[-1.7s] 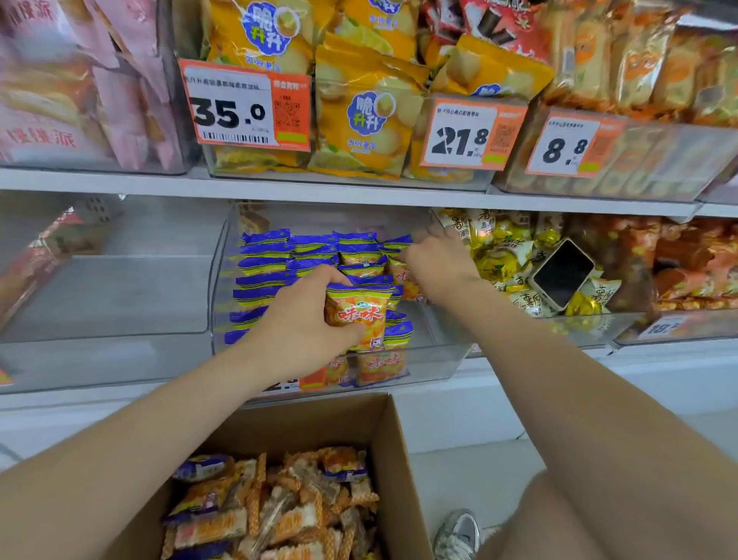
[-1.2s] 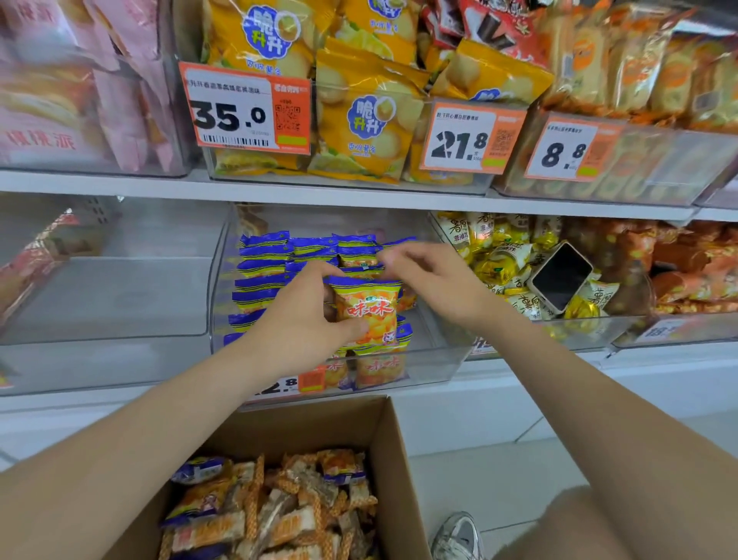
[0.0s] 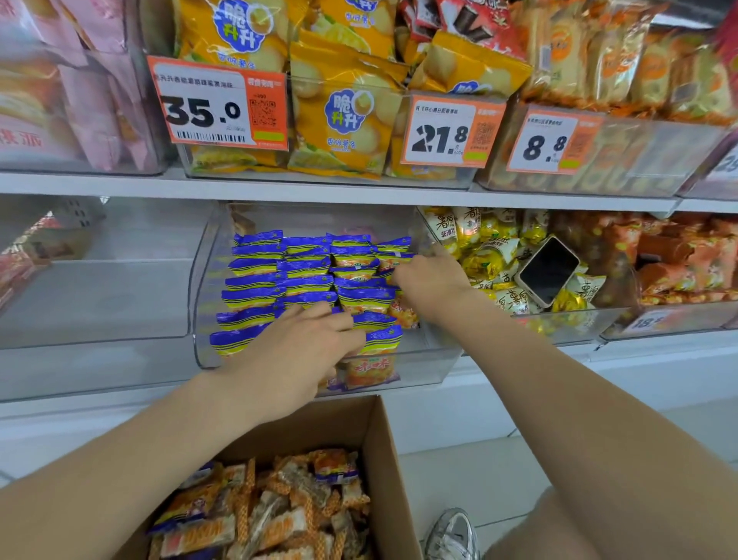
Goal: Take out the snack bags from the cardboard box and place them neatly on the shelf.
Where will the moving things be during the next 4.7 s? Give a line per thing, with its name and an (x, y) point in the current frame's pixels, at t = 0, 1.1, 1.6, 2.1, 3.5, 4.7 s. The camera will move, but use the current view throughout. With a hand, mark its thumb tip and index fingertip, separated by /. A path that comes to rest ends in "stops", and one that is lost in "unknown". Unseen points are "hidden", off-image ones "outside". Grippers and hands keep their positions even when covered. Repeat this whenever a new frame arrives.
orange snack bag with blue edges: hidden hidden hidden hidden (355, 392) (411, 294)
orange snack bag with blue edges: hidden hidden hidden hidden (318, 421) (340, 349)
left hand: (336, 370)/(349, 358) (364, 300)/(361, 274) (338, 373)/(330, 375) outside (301, 485)/(313, 400) (355, 350)/(343, 316)
right hand: (411, 288)/(404, 282) (410, 283)/(399, 268) (371, 337)/(364, 335) outside (340, 401)/(349, 398) (420, 297)/(416, 265)

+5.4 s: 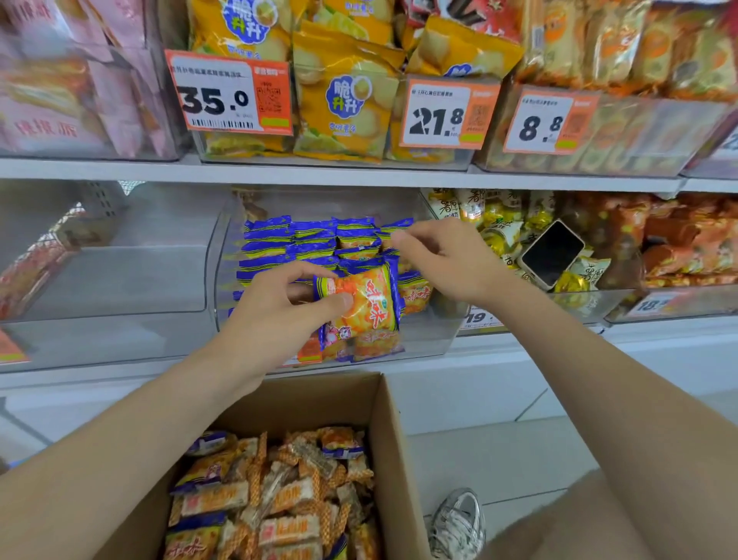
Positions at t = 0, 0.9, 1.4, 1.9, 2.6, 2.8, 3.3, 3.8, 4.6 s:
orange snack bag with blue edges: (361, 300) (410, 307) (427, 290) stops
orange snack bag with blue edges: hidden hidden hidden hidden hidden (337, 559) (315, 508) (351, 358) (424, 327)
orange snack bag with blue edges: hidden hidden hidden hidden outside outside outside (289, 411) (341, 325)
left hand: (350, 293)/(339, 275) (334, 333)/(347, 322) (236, 289)/(219, 256) (251, 294)/(240, 248) outside outside outside/(231, 551) (312, 401)/(314, 380) (341, 318)/(334, 304)
right hand: (393, 238)/(404, 261) (422, 302)/(434, 290) (342, 316)/(341, 322) (308, 388)/(301, 384) outside outside (291, 536)/(293, 496) (338, 374)/(333, 337) (445, 305)/(421, 311)

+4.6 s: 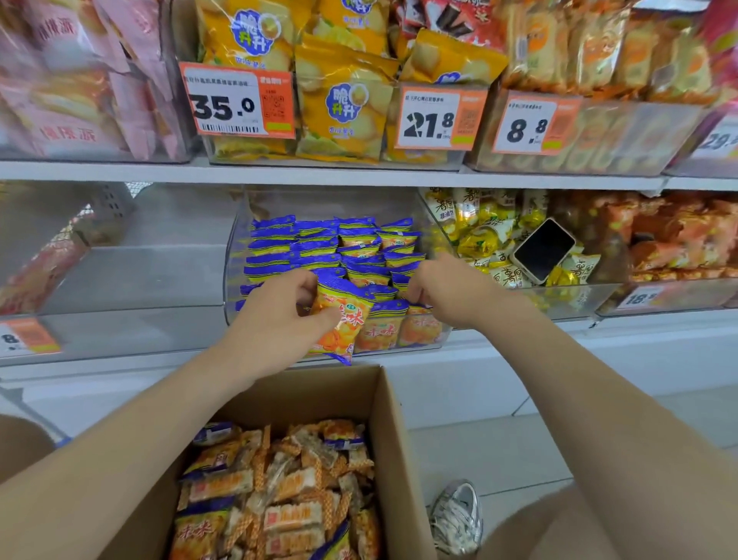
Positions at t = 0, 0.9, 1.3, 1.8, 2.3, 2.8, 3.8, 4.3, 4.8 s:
orange snack bag with blue edges: (422, 323) (437, 309) (444, 302) stops
orange snack bag with blue edges: (341, 315) (314, 247) (282, 203) (266, 210) (262, 200) stops
orange snack bag with blue edges: hidden hidden hidden (320, 428) (320, 428) (316, 444) (309, 473) (276, 417) (303, 253)
orange snack bag with blue edges: hidden hidden hidden (198, 456) (198, 456) (212, 470) (237, 495) (230, 430) (209, 296)
left hand: (342, 309)/(335, 296) (245, 291)/(236, 250) (253, 277)/(234, 244) (251, 286)/(233, 255) (242, 362)/(234, 353) (205, 469)/(219, 434) (236, 511)/(239, 457) (234, 431)/(241, 404) (210, 297)/(207, 289)
right hand: (440, 298)/(417, 305) (307, 241)/(344, 233) (292, 205)/(299, 221) (275, 213)/(294, 221) (272, 346)/(277, 363) (317, 463)/(321, 469) (304, 506)/(308, 433) (240, 420)/(263, 399) (285, 258)/(312, 246)

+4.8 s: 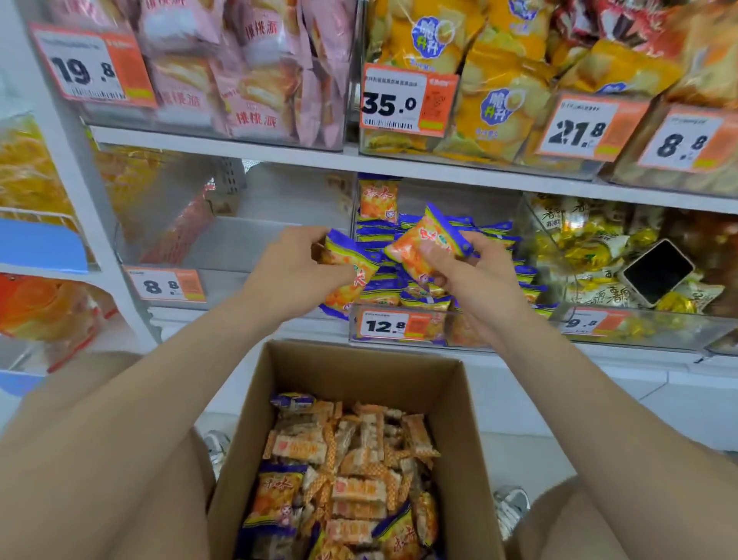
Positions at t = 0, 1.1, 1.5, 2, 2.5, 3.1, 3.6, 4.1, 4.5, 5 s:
orange snack bag with blue edges: (427, 245) (379, 206) (379, 190) stops
orange snack bag with blue edges: (346, 272) (342, 244) (390, 229) (378, 216) (378, 209) stops
orange snack bag with blue edges: hidden hidden hidden hidden hidden (329, 554) (329, 554) (332, 547) (381, 442) (423, 310)
orange snack bag with blue edges: (293, 402) (293, 402) (293, 402) (293, 402) (293, 402) hidden hidden (302, 476) (339, 420) (360, 300)
left hand: (352, 274)/(349, 266) (349, 223)/(335, 220) (351, 218)/(343, 224) (365, 278)/(350, 255) (360, 275)/(346, 249) (298, 417)/(309, 389) (289, 439)/(298, 417) (313, 485)/(314, 441) (344, 423)/(346, 389) (378, 291)/(362, 274)
right hand: (418, 247)/(437, 239) (395, 214)/(398, 210) (388, 234)/(397, 227) (390, 227)/(397, 230) (395, 231)/(411, 214) (369, 436)/(384, 451) (333, 535)/(346, 526) (335, 552)/(334, 519) (389, 403)/(389, 420) (420, 308)/(420, 299)

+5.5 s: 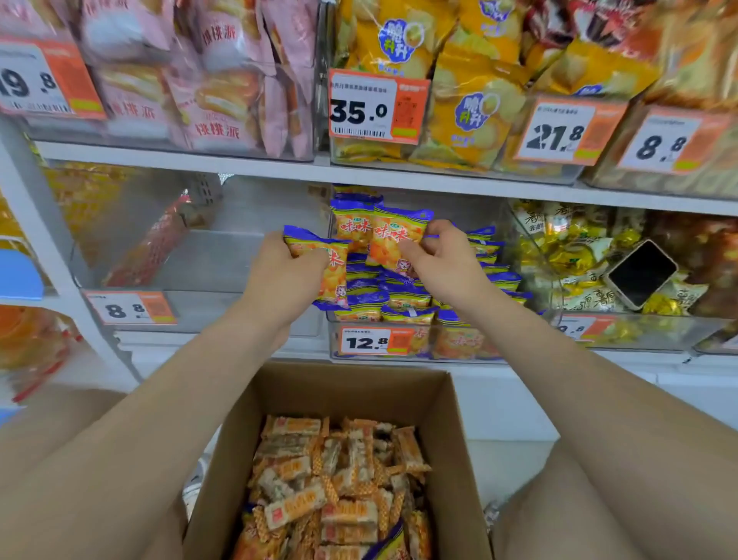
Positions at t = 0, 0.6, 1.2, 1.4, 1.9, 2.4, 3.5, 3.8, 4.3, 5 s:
orange snack bag with blue edges: (398, 239) (354, 240) (357, 227) stops
orange snack bag with blue edges: (319, 268) (317, 268) (356, 237) (368, 247) (358, 255) (357, 247) stops
orange snack bag with blue edges: outside outside outside outside outside outside outside (332, 525) (377, 333) (358, 265)
orange snack bag with blue edges: (254, 540) (254, 540) (254, 540) (254, 540) (254, 540) (254, 540) outside (293, 477) (299, 355) (308, 308)
left hand: (320, 253)/(317, 253) (316, 252)/(310, 249) (331, 238)/(327, 228) (322, 280)/(315, 257) (324, 293)/(322, 274) (310, 428)/(308, 426) outside/(279, 493) (270, 486)/(293, 456) (316, 364)/(299, 321) (322, 309)/(301, 271)
right hand: (401, 239)/(414, 248) (364, 241)/(385, 221) (357, 250)/(364, 243) (375, 260)/(390, 263) (361, 266)/(383, 248) (340, 437)/(341, 454) outside outside/(333, 482) (380, 324)/(396, 317) (359, 261)/(385, 232)

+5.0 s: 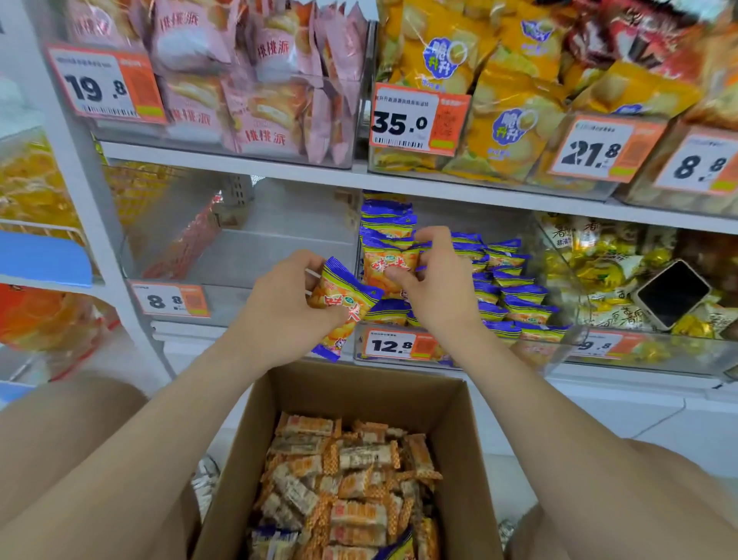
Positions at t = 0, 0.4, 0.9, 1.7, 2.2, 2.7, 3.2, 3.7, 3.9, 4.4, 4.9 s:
orange snack bag with blue edges: (341, 307) (336, 292) (360, 281) (387, 298) stops
orange snack bag with blue edges: outside outside outside outside outside outside outside (287, 526) (324, 460) (338, 415) (370, 425)
orange snack bag with blue edges: hidden hidden hidden hidden hidden outside outside (347, 528) (373, 468) (397, 446) (406, 380)
left hand: (354, 309)/(335, 272) (345, 285)/(323, 255) (356, 272)/(347, 251) (357, 308)/(371, 255) (348, 319)/(350, 292) (284, 557)/outside outside (303, 498)/(296, 487) (327, 431)/(325, 414) (339, 390)/(347, 354) (364, 377)/(378, 357)
right hand: (388, 266)/(415, 239) (401, 275)/(392, 259) (380, 257)/(394, 236) (392, 290)/(408, 264) (414, 289)/(427, 262) outside outside (351, 503)/(370, 485) (385, 448)/(388, 436) (386, 457)/(401, 413) (421, 370)/(406, 364)

